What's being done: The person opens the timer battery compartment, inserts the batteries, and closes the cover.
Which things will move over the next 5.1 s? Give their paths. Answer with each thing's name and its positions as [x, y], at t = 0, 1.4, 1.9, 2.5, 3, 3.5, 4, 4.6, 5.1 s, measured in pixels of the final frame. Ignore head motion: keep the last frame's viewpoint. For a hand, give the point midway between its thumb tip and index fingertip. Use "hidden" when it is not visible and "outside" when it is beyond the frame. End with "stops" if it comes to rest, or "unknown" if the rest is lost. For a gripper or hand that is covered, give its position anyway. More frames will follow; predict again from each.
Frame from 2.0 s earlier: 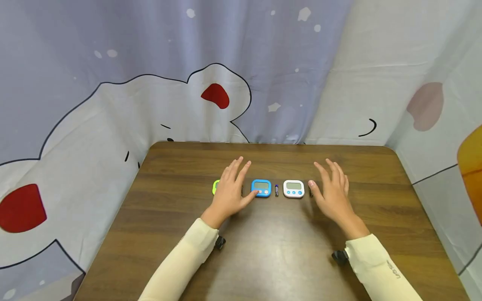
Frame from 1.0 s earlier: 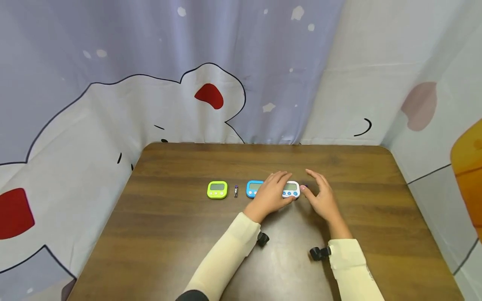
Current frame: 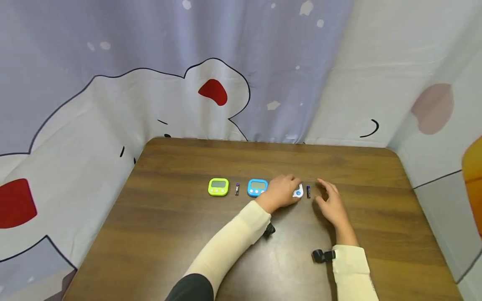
white digital timer: [298, 191] [297, 175] [294, 172] [293, 173] [295, 175] [295, 177] [296, 177] [296, 182] [294, 182]
left hand: [298, 188] [290, 175] [288, 172] [285, 176] [288, 176] [286, 173] [286, 173] [290, 177] [289, 177]
right hand: [313, 187] [312, 179] [302, 175] [298, 174] [297, 175] [299, 176] [300, 175] [298, 177] [296, 181]

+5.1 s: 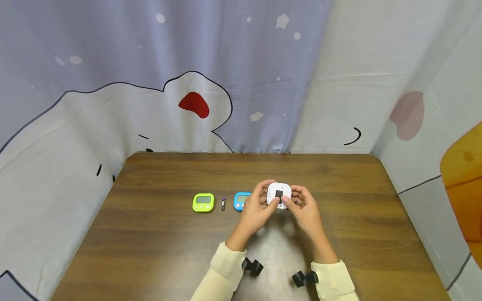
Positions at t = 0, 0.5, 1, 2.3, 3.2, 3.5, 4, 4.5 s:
white digital timer: [279, 195] [279, 195] [280, 196] [282, 198] [279, 196] [279, 195] [277, 194] [270, 191]

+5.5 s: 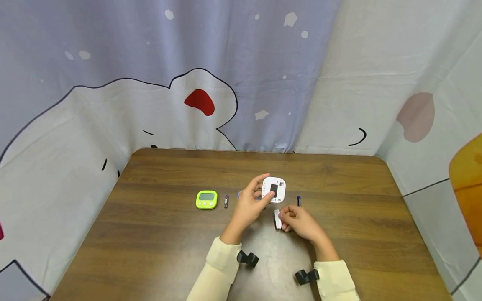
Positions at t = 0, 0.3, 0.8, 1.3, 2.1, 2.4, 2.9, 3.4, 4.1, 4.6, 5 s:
right hand: [277, 215] [277, 217] [279, 218] [280, 218] [296, 198] [297, 200] [296, 201] [295, 201] [295, 204] [297, 201] [297, 196]

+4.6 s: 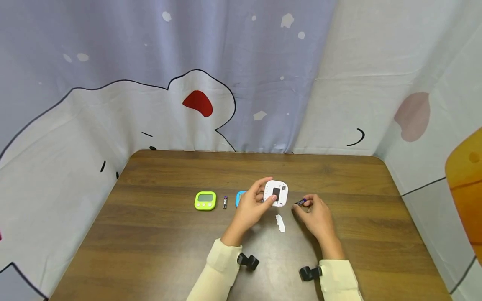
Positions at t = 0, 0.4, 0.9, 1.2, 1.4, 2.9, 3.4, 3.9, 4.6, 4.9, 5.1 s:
small dark AAA battery: [300, 202] [298, 196] [295, 191] [295, 192] [289, 193] [286, 192] [285, 192] [284, 192] [288, 196] stops
right hand: [295, 202] [296, 196] [296, 192] [295, 193] [291, 196] [283, 198] stops

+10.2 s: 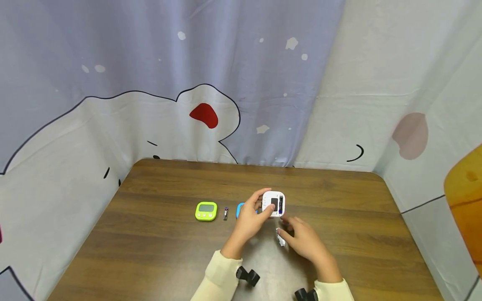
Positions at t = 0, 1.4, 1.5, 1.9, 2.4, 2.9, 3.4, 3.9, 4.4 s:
white battery cover: [281, 238] [281, 234] [282, 233] [280, 227] [286, 221] [295, 211] [295, 209] [293, 209] [291, 209]
right hand: [276, 221] [277, 232] [278, 231] [280, 226] [284, 218] [294, 210] [294, 206] [292, 208] [290, 208]

